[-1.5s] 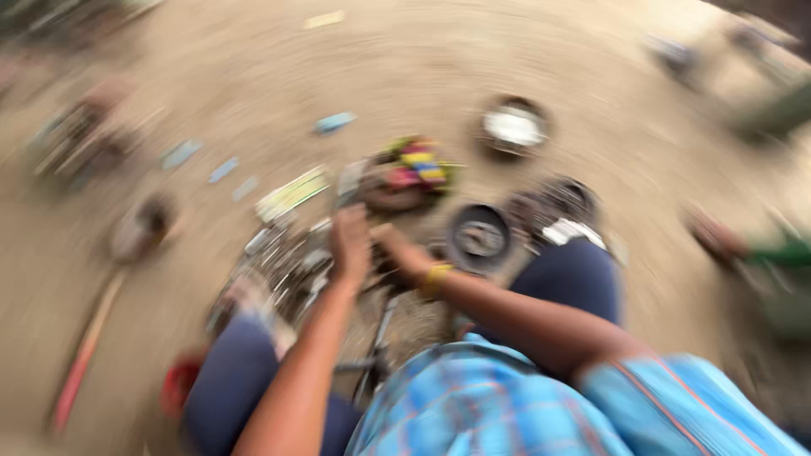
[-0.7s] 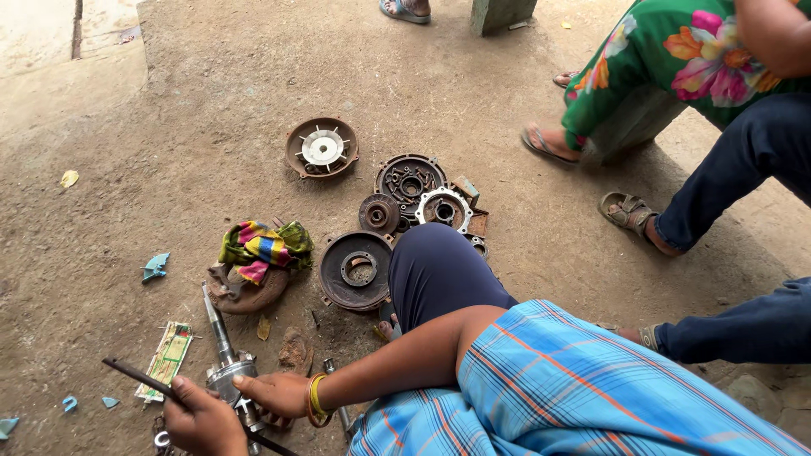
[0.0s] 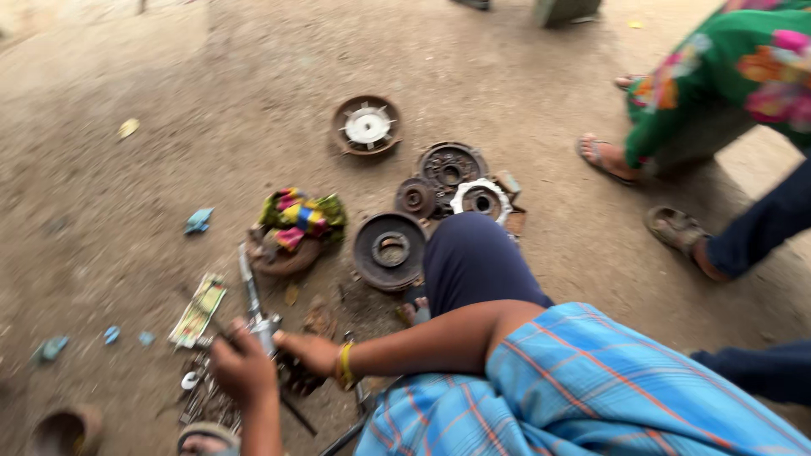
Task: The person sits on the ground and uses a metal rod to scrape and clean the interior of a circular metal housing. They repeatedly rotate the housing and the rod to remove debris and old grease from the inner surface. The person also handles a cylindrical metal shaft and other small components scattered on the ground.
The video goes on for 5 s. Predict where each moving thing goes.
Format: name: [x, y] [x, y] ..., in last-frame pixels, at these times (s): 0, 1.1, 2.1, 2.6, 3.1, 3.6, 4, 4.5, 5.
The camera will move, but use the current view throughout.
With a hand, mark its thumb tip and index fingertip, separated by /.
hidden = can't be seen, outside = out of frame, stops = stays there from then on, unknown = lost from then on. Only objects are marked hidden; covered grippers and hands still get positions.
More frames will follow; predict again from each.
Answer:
long metal tap wrench: [260, 370] [249, 368] [242, 357] [240, 358] [241, 361] [220, 354] [232, 372] [249, 395] [285, 413]
small ring-shaped metal housing: [299, 372] [296, 359] [290, 362] [290, 360] [289, 363] [278, 357] [273, 338] [277, 351] [293, 366]
left hand: [238, 321]/[236, 342] [221, 361]/[241, 340] [233, 360]/[219, 332] [242, 376]/[210, 336] [247, 377]/[209, 341] [223, 378]/[219, 348] [224, 383]/[249, 352] [227, 376]/[267, 370] [271, 394]/[296, 413]
right hand: [277, 334]/[277, 367] [282, 325]/[270, 358] [279, 329]/[268, 364] [274, 321]/[255, 364] [271, 327]/[251, 366] [261, 354]/[249, 340] [266, 366]/[246, 309] [281, 387]/[242, 338] [303, 395]/[257, 353]

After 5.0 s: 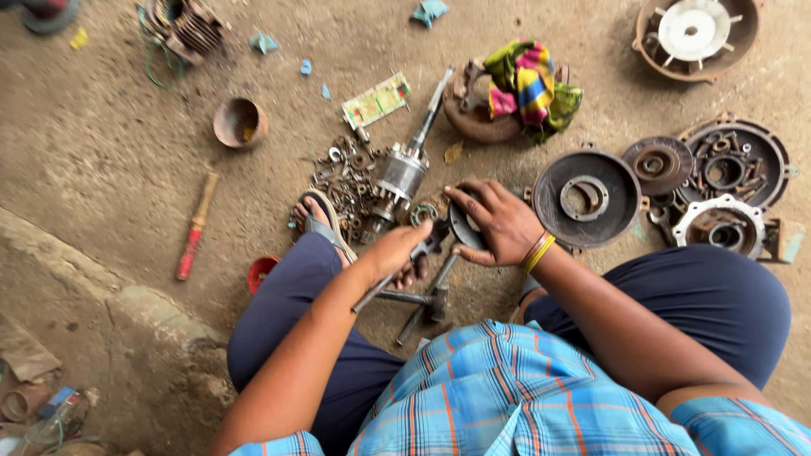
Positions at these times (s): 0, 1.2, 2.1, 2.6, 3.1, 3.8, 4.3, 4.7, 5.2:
long metal tap wrench: [424, 244] [436, 210] [479, 144] [497, 152] [476, 158] [468, 158] [441, 172] [434, 195] [447, 201]
small ring-shaped metal housing: [466, 222] [477, 191] [517, 142] [497, 161] [495, 186] [469, 192] [456, 203] [449, 195] [456, 194]
left hand: [426, 222]/[430, 250] [432, 229]/[430, 261] [484, 182]/[474, 207] [501, 188]/[471, 191] [465, 192]/[438, 176] [393, 183]/[365, 168] [369, 161]/[385, 165] [389, 115]/[398, 137] [476, 66]/[450, 78]
right hand: [455, 250]/[448, 186] [465, 206]/[472, 154] [516, 138]/[520, 111] [520, 130]/[484, 142] [508, 135]/[468, 171] [488, 144]/[440, 169] [469, 158]/[427, 179] [460, 171]/[435, 166] [466, 161]/[445, 176]

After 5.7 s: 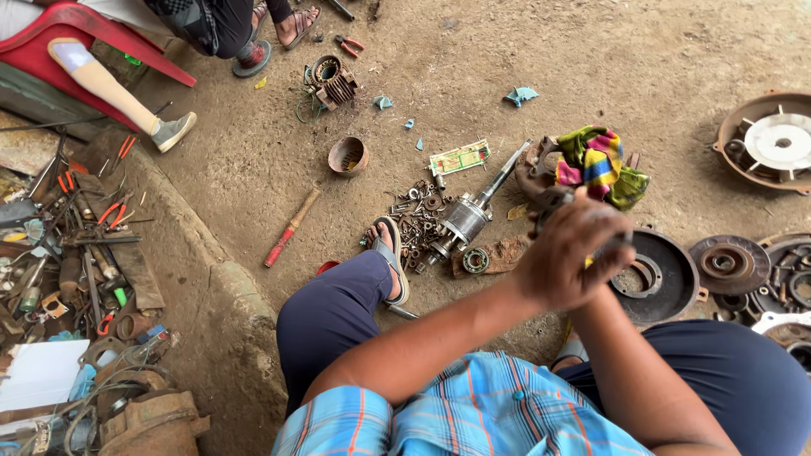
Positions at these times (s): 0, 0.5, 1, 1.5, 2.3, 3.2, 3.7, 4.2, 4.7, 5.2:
long metal tap wrench: [577, 234] [592, 199] [590, 195] [548, 202] [481, 249] [531, 226] [584, 202] [566, 208] [575, 202] [571, 202]
small ring-shaped metal housing: [553, 210] [600, 199] [599, 196] [576, 204] [506, 232] [571, 206] [604, 193] [589, 198] [596, 193] [584, 201]
left hand: [632, 251]/[624, 232] [610, 309]/[594, 260] [557, 296]/[560, 252] [496, 219]/[483, 217] [489, 174]/[489, 186] [595, 217]/[595, 187] [619, 300]/[601, 299] [561, 249]/[568, 252] [578, 235]/[567, 254] [571, 235]/[557, 251]
right hand: [578, 200]/[552, 197] [633, 176]/[601, 169] [634, 169]/[593, 162] [603, 169]/[557, 170] [517, 218]/[517, 204] [581, 191]/[567, 191] [636, 169]/[609, 176] [602, 176]/[608, 167] [622, 177]/[598, 164] [613, 176]/[569, 179]

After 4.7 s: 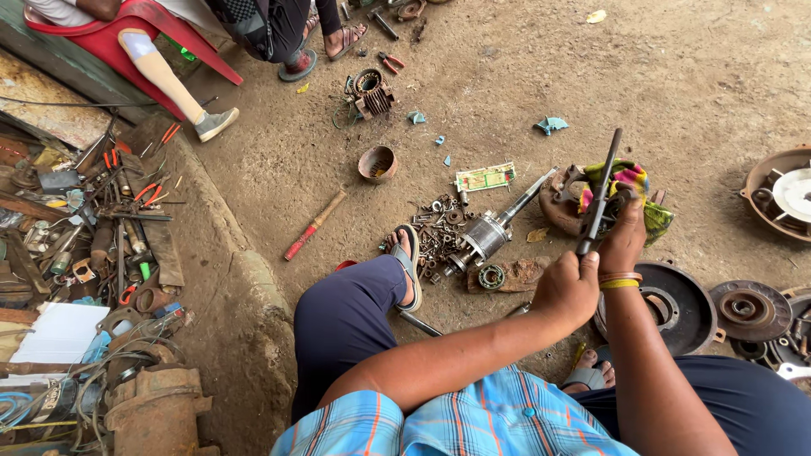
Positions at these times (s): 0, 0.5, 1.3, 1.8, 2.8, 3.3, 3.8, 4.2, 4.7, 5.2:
long metal tap wrench: [593, 220] [590, 221] [552, 235] [537, 242] [501, 270] [510, 254] [582, 240] [672, 223] [630, 226] [616, 233]
small ring-shaped metal housing: [613, 215] [601, 222] [547, 253] [537, 261] [525, 257] [524, 263] [594, 247] [655, 233] [636, 220] [619, 225]
left hand: [594, 253]/[582, 271] [587, 252]/[572, 267] [522, 248]/[499, 235] [485, 220]/[467, 230] [502, 202]/[506, 222] [511, 161]/[505, 171] [664, 267]/[655, 254] [644, 350]/[645, 334] [622, 342]/[616, 302] [566, 311]/[568, 279]
right hand: [640, 201]/[617, 188] [631, 200]/[588, 200] [576, 218]/[531, 226] [578, 224]/[526, 237] [534, 243]/[525, 229] [538, 242]/[519, 248] [630, 241]/[599, 230] [690, 216]/[641, 216] [681, 203]/[639, 192] [658, 203]/[611, 198]

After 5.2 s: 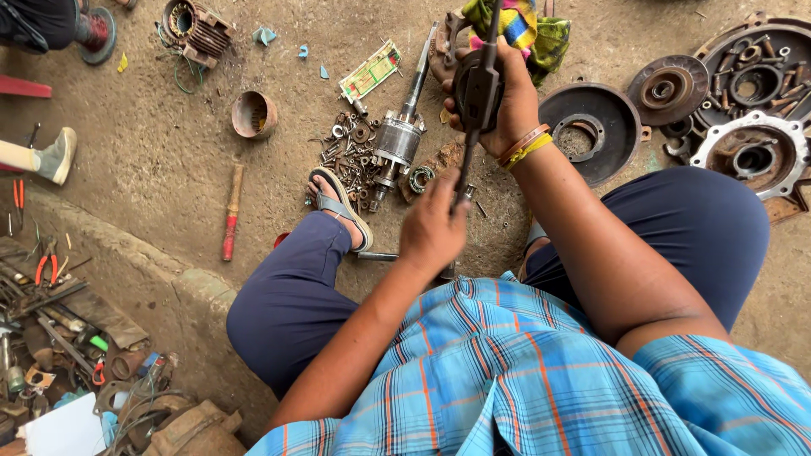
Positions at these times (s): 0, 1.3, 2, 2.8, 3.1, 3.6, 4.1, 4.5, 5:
long metal tap wrench: [480, 96] [402, 143] [506, 80] [419, 157] [441, 133] [488, 82] [454, 121] [439, 147] [437, 145]
small ring-shaped metal housing: [476, 89] [431, 137] [494, 92] [432, 158] [446, 136] [472, 93] [447, 116] [440, 125] [443, 130]
left hand: [467, 204]/[455, 171] [348, 60]/[353, 60] [485, 207]/[480, 186] [355, 59]/[349, 56] [509, 163]/[496, 137] [425, 184]/[419, 176] [372, 128]/[366, 133] [360, 88]/[363, 106] [362, 35]/[360, 51]
right hand: [502, 43]/[458, 58] [424, 115]/[421, 114] [531, 37]/[477, 55] [423, 119]/[412, 147] [472, 92]/[442, 118] [511, 35]/[450, 53] [506, 45]/[410, 87] [498, 77]/[408, 97] [500, 79]/[403, 92]

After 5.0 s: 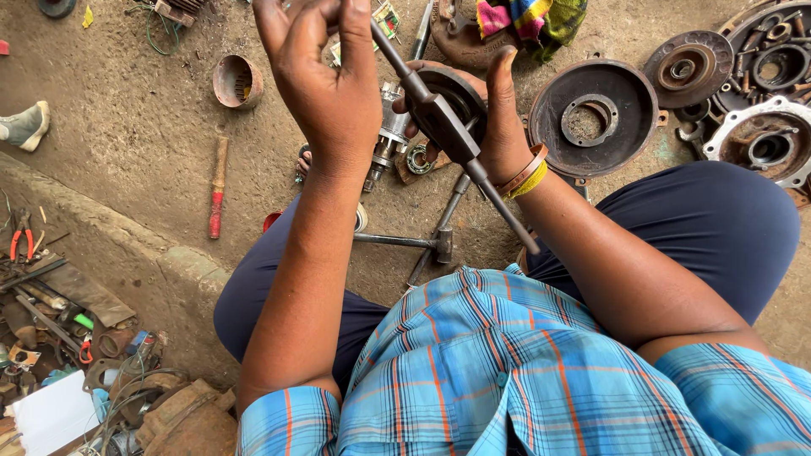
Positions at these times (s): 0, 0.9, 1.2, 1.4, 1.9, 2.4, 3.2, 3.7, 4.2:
long metal tap wrench: [444, 127] [478, 126] [465, 128] [511, 110] [509, 124] [508, 124] [506, 131] [492, 126] [476, 111]
small ring-shaped metal housing: [450, 109] [452, 104] [427, 119] [450, 122] [445, 139] [441, 134] [439, 146] [433, 147] [448, 148]
left hand: outside/[355, 17] [576, 204]/[612, 165] [535, 153]/[535, 106] [392, 123]/[364, 87] [391, 126]/[365, 97] [394, 127]/[374, 99] [385, 127]/[368, 96] [399, 127]/[380, 97] [464, 139]/[451, 89]
right hand: [518, 51]/[404, 64] [526, 37]/[413, 69] [520, 30]/[410, 73] [512, 21]/[407, 85] [497, 33]/[403, 136] [495, 42]/[402, 122] [484, 49]/[402, 147] [469, 56]/[399, 137] [471, 55]/[407, 106]

